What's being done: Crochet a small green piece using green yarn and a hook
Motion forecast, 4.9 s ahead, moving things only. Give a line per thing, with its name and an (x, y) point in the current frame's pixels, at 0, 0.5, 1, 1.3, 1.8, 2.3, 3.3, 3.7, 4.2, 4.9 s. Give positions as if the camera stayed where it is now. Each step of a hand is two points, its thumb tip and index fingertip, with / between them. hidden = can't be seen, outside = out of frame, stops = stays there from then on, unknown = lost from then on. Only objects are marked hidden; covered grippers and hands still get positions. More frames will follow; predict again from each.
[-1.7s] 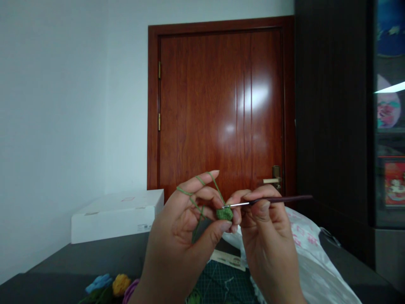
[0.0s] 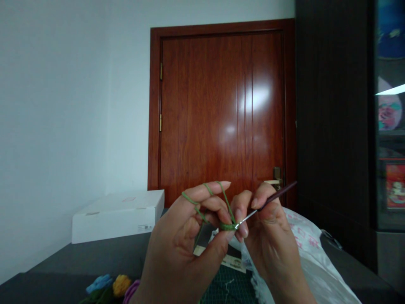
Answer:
crochet hook with dark red handle: (266, 203) (272, 205) (279, 205) (283, 206) (302, 226) (255, 250) (277, 199) (261, 208) (265, 250) (268, 258)
small green crochet piece with yarn: (228, 226) (231, 231) (232, 232) (232, 230) (224, 222) (223, 218) (230, 224) (227, 220) (227, 215) (249, 230)
left hand: (229, 228)/(227, 190) (235, 234)/(227, 190) (236, 236)/(229, 190) (233, 235)/(228, 190) (224, 224)/(226, 185) (227, 221)/(225, 189) (237, 226)/(227, 181) (234, 223)/(223, 182) (234, 218)/(218, 179) (263, 248)/(249, 199)
right hand: (270, 200)/(260, 210) (279, 205)/(264, 216) (282, 209)/(266, 217) (284, 213)/(265, 218) (270, 232)/(260, 227) (243, 239)/(239, 251) (260, 198)/(256, 216) (248, 202)/(252, 215) (236, 224)/(242, 235) (259, 237)/(254, 242)

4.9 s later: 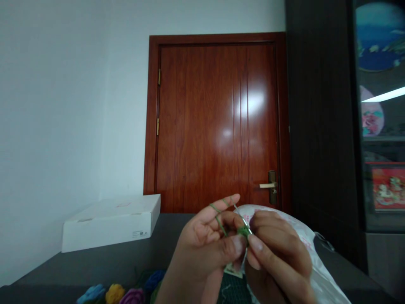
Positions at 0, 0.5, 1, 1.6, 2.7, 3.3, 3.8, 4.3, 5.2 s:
crochet hook with dark red handle: (261, 258) (273, 212) (279, 208) (297, 247) (285, 251) (251, 215) (248, 254) (257, 239) (274, 212)
small green crochet piece with yarn: (243, 232) (231, 244) (229, 226) (225, 225) (226, 217) (230, 230) (231, 224) (240, 234) (231, 225)
left hand: (255, 249)/(244, 202) (228, 248)/(234, 200) (236, 232)/(228, 195) (227, 228)/(229, 204) (227, 219)/(224, 193) (234, 228)/(222, 191) (235, 224)/(222, 191) (242, 236)/(233, 196) (241, 234)/(230, 193)
right hand: (252, 238)/(248, 243) (277, 208)/(266, 221) (260, 211)/(251, 216) (255, 250)/(245, 242) (245, 227)/(241, 229) (243, 206)/(246, 226) (236, 234)/(238, 244) unknown

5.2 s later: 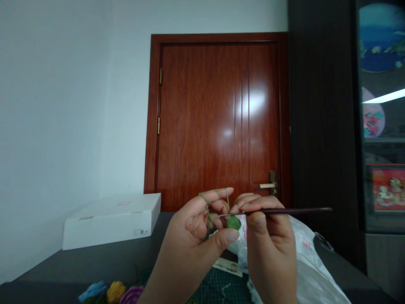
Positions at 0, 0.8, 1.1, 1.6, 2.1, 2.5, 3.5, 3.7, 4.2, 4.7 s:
crochet hook with dark red handle: (276, 211) (273, 202) (284, 207) (269, 274) (244, 265) (287, 212) (282, 221) (276, 211) (274, 214) (261, 204)
small green crochet piece with yarn: (233, 223) (228, 225) (227, 226) (221, 224) (232, 219) (224, 217) (237, 228) (233, 234) (234, 222) (229, 221)
left hand: (243, 232)/(232, 192) (238, 232)/(229, 200) (236, 230)/(229, 201) (225, 227)/(227, 206) (238, 219)/(224, 193) (232, 219)/(228, 199) (241, 229)/(240, 203) (235, 232)/(244, 213) (240, 227)/(226, 210) (234, 224)/(224, 190)
right hand: (252, 210)/(246, 216) (269, 203)/(259, 209) (268, 212)/(257, 214) (234, 233)/(232, 233) (231, 233)/(226, 244) (259, 207)/(252, 220) (269, 218)/(262, 220) (276, 207)/(268, 217) (252, 211)/(247, 217) (257, 202)/(249, 209)

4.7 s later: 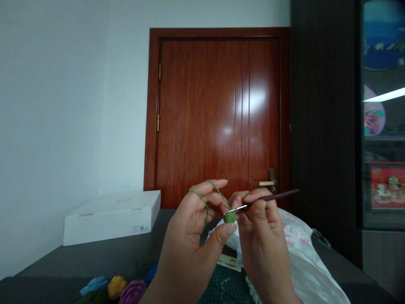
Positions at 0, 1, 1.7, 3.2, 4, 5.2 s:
crochet hook with dark red handle: (261, 201) (274, 202) (285, 204) (265, 205) (299, 216) (273, 262)
left hand: (234, 221)/(224, 187) (236, 227)/(221, 185) (237, 229)/(222, 187) (232, 225)/(235, 198) (226, 222)/(245, 204) (247, 231)/(226, 186)
right hand: (258, 199)/(249, 206) (266, 200)/(258, 206) (277, 207)/(263, 211) (264, 197)/(253, 214) (278, 211)/(266, 220) (237, 240)/(243, 247)

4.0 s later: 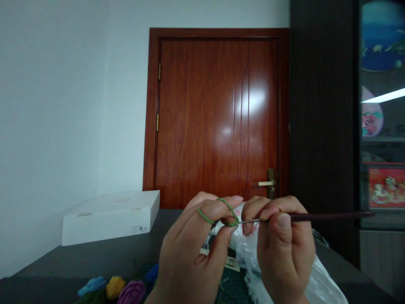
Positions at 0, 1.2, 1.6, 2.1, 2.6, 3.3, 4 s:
crochet hook with dark red handle: (297, 217) (272, 262) (278, 254) (266, 202) (254, 204) (263, 263) (275, 208)
small green crochet piece with yarn: (232, 225) (232, 225) (230, 216) (228, 224) (226, 229) (232, 217) (232, 231)
left hand: (226, 222)/(245, 205) (246, 232)/(225, 187) (238, 218)/(211, 164) (234, 228)/(223, 180) (230, 232)/(230, 188) (236, 219)/(215, 173) (234, 233)/(238, 193)
right hand: (277, 212)/(265, 221) (236, 241)/(242, 247) (251, 235)/(251, 230) (261, 196)/(251, 213) (253, 195)/(245, 210) (237, 222)/(240, 231) (276, 198)/(270, 221)

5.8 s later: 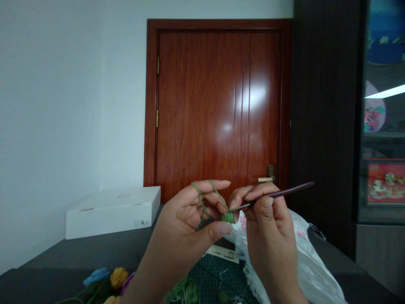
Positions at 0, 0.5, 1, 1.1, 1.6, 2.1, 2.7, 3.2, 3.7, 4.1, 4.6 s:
crochet hook with dark red handle: (271, 196) (269, 196) (273, 197) (275, 198) (269, 193) (289, 200) (288, 200) (282, 256) (273, 257) (270, 254) (280, 248)
left hand: (238, 229)/(229, 186) (234, 228)/(223, 176) (232, 228)/(216, 167) (232, 229)/(218, 169) (236, 233)/(223, 176) (236, 228)/(222, 178) (232, 227)/(223, 179) (226, 214)/(221, 177) (229, 213)/(221, 183) (235, 216)/(223, 181) (239, 227)/(223, 184)
right hand: (260, 195)/(249, 202) (261, 194)/(250, 201) (247, 202)/(248, 204) (247, 203)/(248, 205) (264, 200)/(256, 205) (265, 211)/(259, 208) (261, 214)/(256, 213) (239, 243)/(235, 241) (240, 239)/(238, 235) (243, 238)/(245, 236) (254, 235)/(257, 226)

